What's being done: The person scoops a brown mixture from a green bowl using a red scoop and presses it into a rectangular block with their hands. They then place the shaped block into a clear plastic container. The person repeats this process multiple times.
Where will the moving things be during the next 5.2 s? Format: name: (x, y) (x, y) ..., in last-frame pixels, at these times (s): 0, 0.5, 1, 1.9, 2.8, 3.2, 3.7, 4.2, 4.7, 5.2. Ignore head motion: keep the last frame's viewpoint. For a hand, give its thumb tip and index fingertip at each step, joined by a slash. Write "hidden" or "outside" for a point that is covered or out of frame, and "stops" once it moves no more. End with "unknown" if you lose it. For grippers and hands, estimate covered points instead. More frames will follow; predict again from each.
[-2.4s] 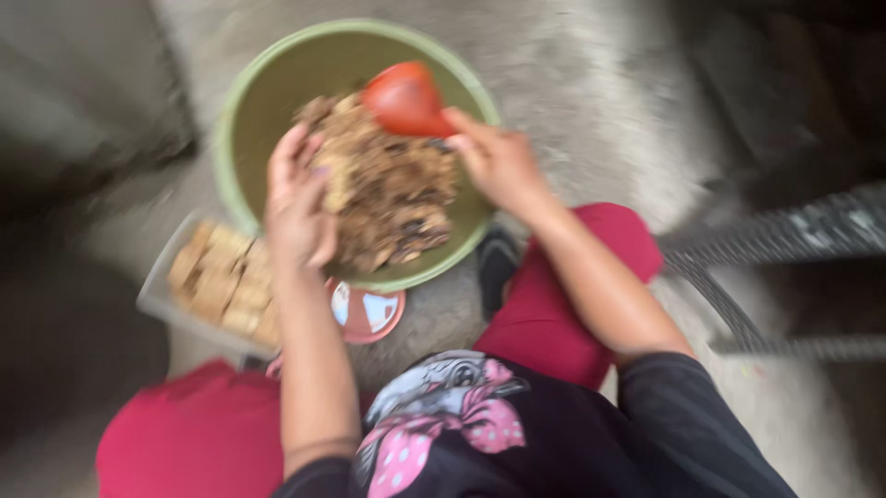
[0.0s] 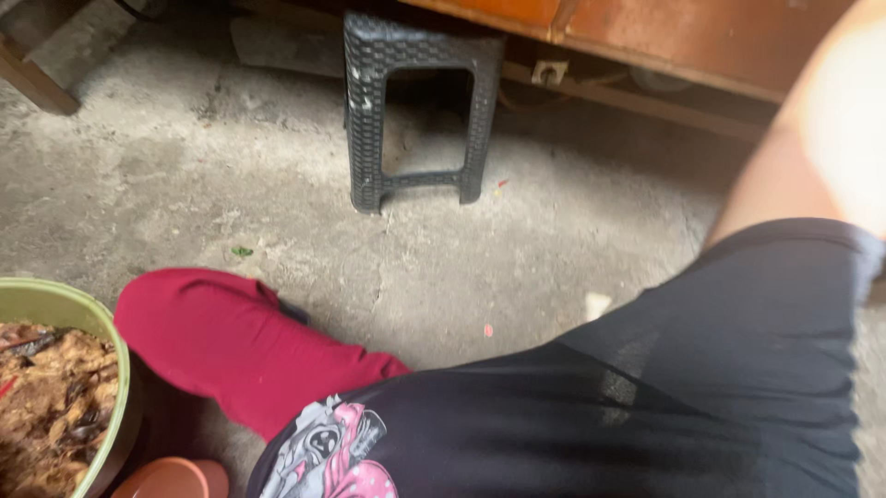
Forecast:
red plastic scoop: (7, 387) (7, 387) (7, 387) (78, 334) outside (22, 384) outside outside (54, 243) (53, 227)

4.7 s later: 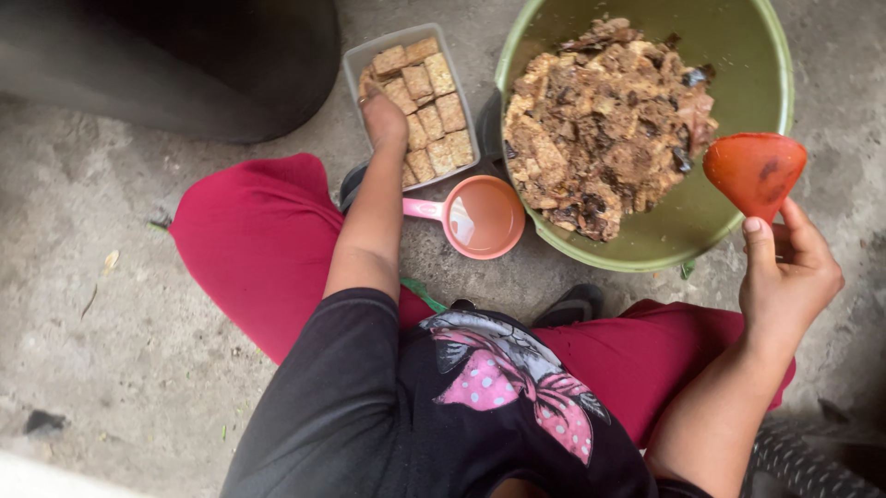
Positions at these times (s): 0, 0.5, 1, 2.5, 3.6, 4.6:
red plastic scoop: (755, 172) (797, 192) (793, 183) (765, 166) (650, 127) (648, 131)
brown mixture block: hidden hidden hidden (642, 158) (575, 133) (562, 140)
left hand: (370, 78)/(360, 71) outside (655, 188)/(651, 184) (649, 125)/(669, 130) (544, 88)/(610, 88) (522, 111)/(586, 107)
right hand: (752, 225)/(777, 202) (788, 240)/(798, 217) (780, 238)/(816, 210) (758, 217)/(784, 189) (661, 178)/(691, 142) (646, 183)/(672, 151)

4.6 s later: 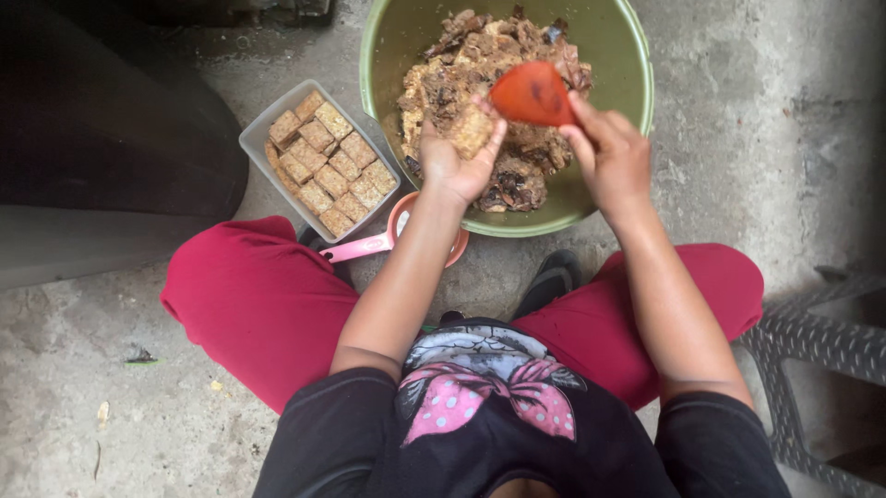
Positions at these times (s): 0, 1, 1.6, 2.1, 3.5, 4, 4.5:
red plastic scoop: (533, 94) (533, 95) (516, 103) (532, 91) (519, 93) (537, 93) (547, 67)
brown mixture block: (471, 131) (479, 130) (466, 129) (464, 122) (455, 121) (433, 96) (453, 98)
left hand: (425, 120)/(478, 94) (447, 118)/(455, 59) (434, 124)/(444, 50) (403, 106)/(428, 39) (443, 94)/(446, 82) (423, 90)/(413, 74) (449, 95)/(434, 74)
right hand: (553, 139)/(562, 103) (555, 140)/(564, 102) (551, 139)/(564, 96) (550, 142)/(564, 102) (535, 136)/(549, 94) (559, 134)/(577, 93) (566, 107)/(582, 66)

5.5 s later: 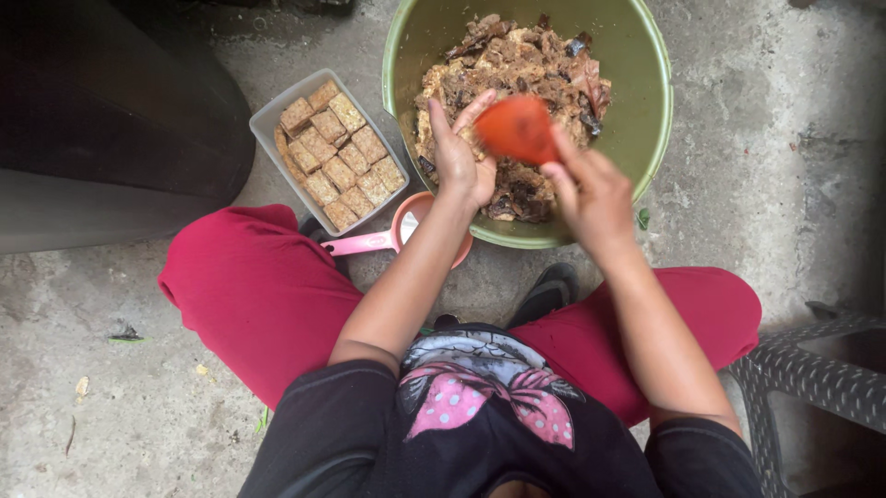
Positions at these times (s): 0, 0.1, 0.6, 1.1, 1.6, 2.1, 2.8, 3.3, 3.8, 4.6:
red plastic scoop: (516, 129) (525, 113) (505, 131) (529, 115) (550, 106) (556, 104) (553, 114) (573, 101) (548, 90) (628, 110)
brown mixture block: (472, 141) (477, 137) (468, 141) (481, 138) (486, 128) (490, 132) (489, 144) (503, 143) (503, 112) (278, 82)
left hand: (432, 107)/(492, 96) (420, 108)/(492, 94) (434, 119)/(478, 104) (444, 118)/(490, 108) (457, 106)/(495, 83) (452, 100)/(492, 76) (451, 81)/(528, 101) (474, 88)/(518, 97) (498, 76)/(480, 64) (242, 70)/(259, 55)
right hand: (557, 158)/(569, 114) (549, 160)/(559, 118) (546, 156)/(559, 116) (558, 151)/(574, 109) (563, 152)/(580, 113) (574, 145)/(590, 104) (576, 155)/(585, 121) (591, 140)/(602, 105) (574, 131)/(586, 96) (642, 148)/(648, 123)

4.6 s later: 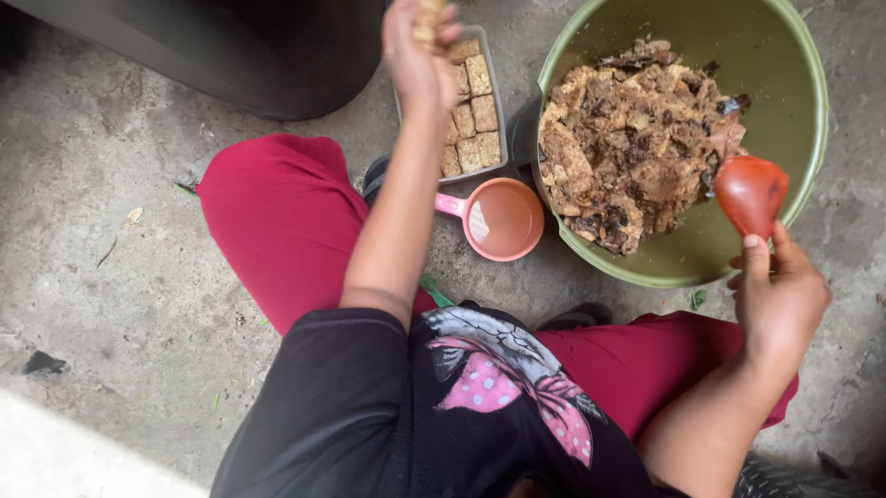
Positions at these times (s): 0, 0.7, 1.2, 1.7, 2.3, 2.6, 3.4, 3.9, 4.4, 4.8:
red plastic scoop: (750, 194) (764, 234) (790, 220) (787, 248) (830, 238) (796, 231) (753, 220) (716, 153) (653, 153) (770, 153)
brown mixture block: (431, 22) (422, 111) hidden hidden hidden hidden hidden hidden hidden hidden
brown mixture block: hidden hidden hidden hidden hidden hidden (633, 108) (620, 131) (636, 142) (648, 150)
left hand: outside (456, 107)/(445, 92) (491, 229)/(500, 224) (489, 235)/(489, 235) (508, 239)/(501, 237) (555, 119)/(551, 114) (623, 98)/(624, 93) (615, 89)/(662, 117) (594, 98)/(647, 99) (627, 125)/(650, 128)
right hand: (747, 236)/(764, 215) (756, 277)/(784, 262) (771, 270)/(785, 249) (769, 291)/(781, 268) (807, 288)/(824, 255) (776, 284)/(795, 249) (742, 270)/(761, 242) (707, 215)/(745, 182) (670, 205)/(704, 174) (746, 213)/(789, 186)

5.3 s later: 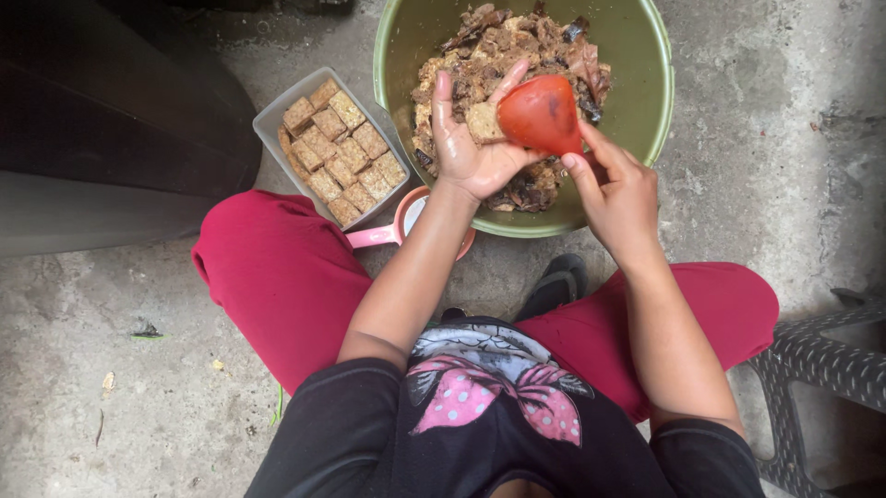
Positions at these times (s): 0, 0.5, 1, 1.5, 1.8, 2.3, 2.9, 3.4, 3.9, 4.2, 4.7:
red plastic scoop: (541, 115) (571, 94) (563, 92) (543, 98) (550, 96) (524, 110) (543, 88) (585, 68) (510, 97) (503, 93) (687, 53)
brown mixture block: (485, 123) (512, 134) (505, 130) (488, 128) (495, 132) (478, 124) (485, 121) (486, 111) (468, 113) (468, 115) (309, 87)
left hand: (437, 84)/(522, 69) (479, 103)/(509, 101) (450, 89)/(525, 86) (422, 103)/(486, 105) (438, 95)/(500, 79) (453, 103)/(461, 42) (475, 97)/(484, 82) (475, 89)/(486, 64) (435, 78)/(477, 55) (451, 76)/(468, 58) (307, 61)/(274, 70)
right hand: (571, 157)/(587, 119) (585, 144)/(601, 110) (576, 142)/(589, 106) (564, 145)/(576, 107) (568, 144)/(582, 106) (557, 149)/(567, 114) (565, 134)/(577, 104) (601, 113)/(624, 76) (547, 127)/(557, 93) (540, 126)/(545, 91) (699, 115)/(725, 78)

